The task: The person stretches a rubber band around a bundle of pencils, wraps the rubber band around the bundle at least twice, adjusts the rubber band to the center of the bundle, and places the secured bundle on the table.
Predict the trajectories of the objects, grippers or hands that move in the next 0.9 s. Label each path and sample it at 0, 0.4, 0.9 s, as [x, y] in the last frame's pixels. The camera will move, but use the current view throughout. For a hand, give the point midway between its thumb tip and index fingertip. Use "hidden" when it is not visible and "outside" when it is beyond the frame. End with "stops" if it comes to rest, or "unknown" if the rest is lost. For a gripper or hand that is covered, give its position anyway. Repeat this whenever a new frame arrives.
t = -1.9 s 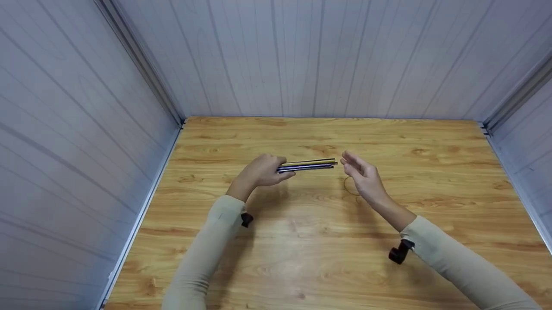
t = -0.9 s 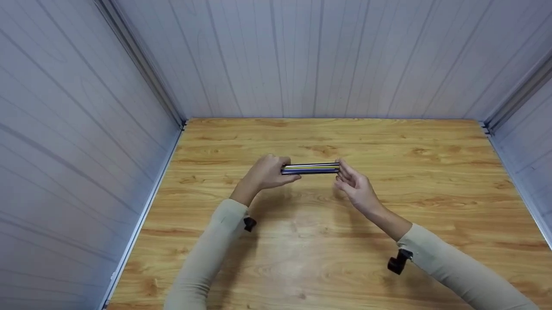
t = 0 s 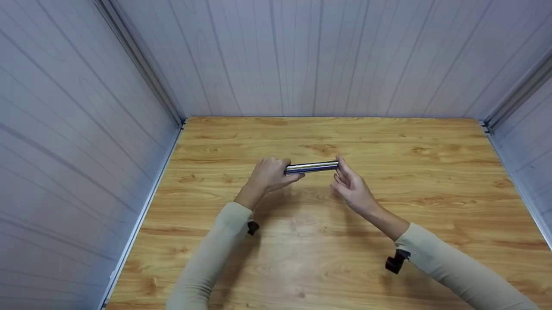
right hand: [333, 168] [331, 171] [344, 167]

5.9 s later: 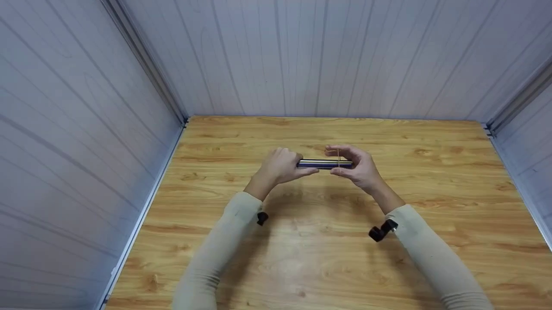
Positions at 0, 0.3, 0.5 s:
bundle of pencils: [318, 164] [314, 172] [315, 175]
left hand: [303, 169] [302, 176] [302, 180]

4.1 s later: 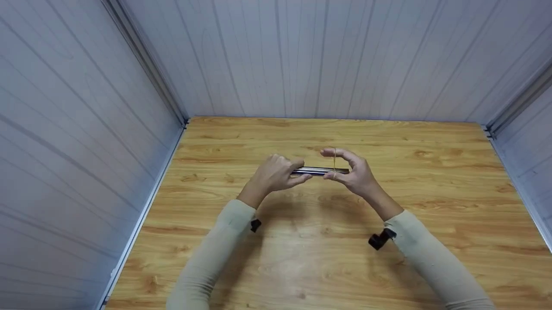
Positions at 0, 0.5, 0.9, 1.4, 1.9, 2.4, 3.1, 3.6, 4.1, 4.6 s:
bundle of pencils: [314, 171] [309, 166] [306, 158] [306, 144] [301, 140] [313, 155] [318, 168] stops
rubber band: [335, 164] [331, 169] [327, 169] [329, 157] [338, 155] [349, 159] [340, 166] [345, 163] [342, 162] [337, 167]
left hand: [301, 172] [297, 169] [293, 163] [294, 156] [292, 151] [298, 160] [302, 169] [299, 169] [297, 169] [295, 168]
right hand: [320, 162] [317, 169] [316, 176] [322, 167] [339, 160] [344, 154] [327, 162] [336, 155] [336, 155] [340, 162]

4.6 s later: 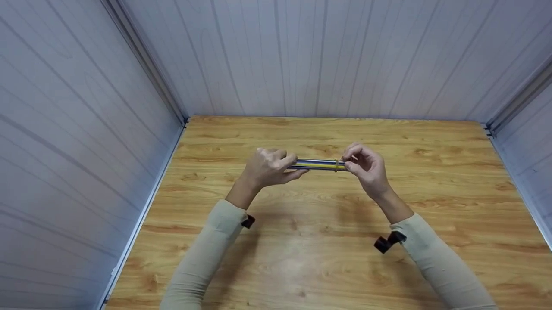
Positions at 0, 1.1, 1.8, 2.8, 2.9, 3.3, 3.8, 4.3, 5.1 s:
bundle of pencils: [314, 164] [316, 164] [317, 165] [318, 166] [320, 166] [327, 166] stops
left hand: [295, 166] [297, 165] [298, 166] [300, 170] [303, 171] [310, 166] stops

